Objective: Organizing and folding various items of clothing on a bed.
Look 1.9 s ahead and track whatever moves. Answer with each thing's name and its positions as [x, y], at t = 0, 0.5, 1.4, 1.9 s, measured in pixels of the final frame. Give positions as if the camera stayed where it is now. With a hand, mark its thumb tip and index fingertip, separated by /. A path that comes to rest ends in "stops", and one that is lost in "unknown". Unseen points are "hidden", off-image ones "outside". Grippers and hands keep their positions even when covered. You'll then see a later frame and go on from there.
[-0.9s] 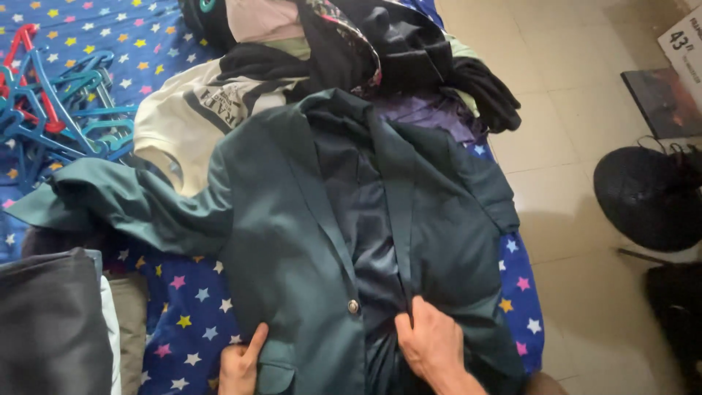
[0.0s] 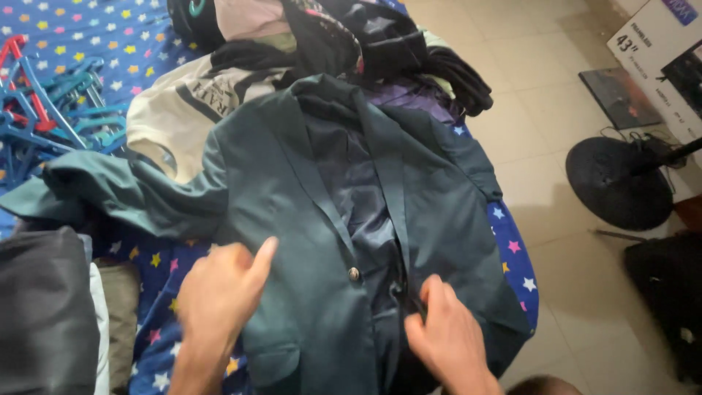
dark teal blazer: [346, 225] [363, 222] [364, 226] [371, 214]
left hand: [278, 250]/[256, 285] [394, 114]/[381, 125] [391, 118]/[389, 132] [397, 118]/[393, 127]
right hand: [417, 310]/[426, 299] [431, 376]/[452, 371] [557, 157]/[557, 164] [448, 139]/[460, 118]

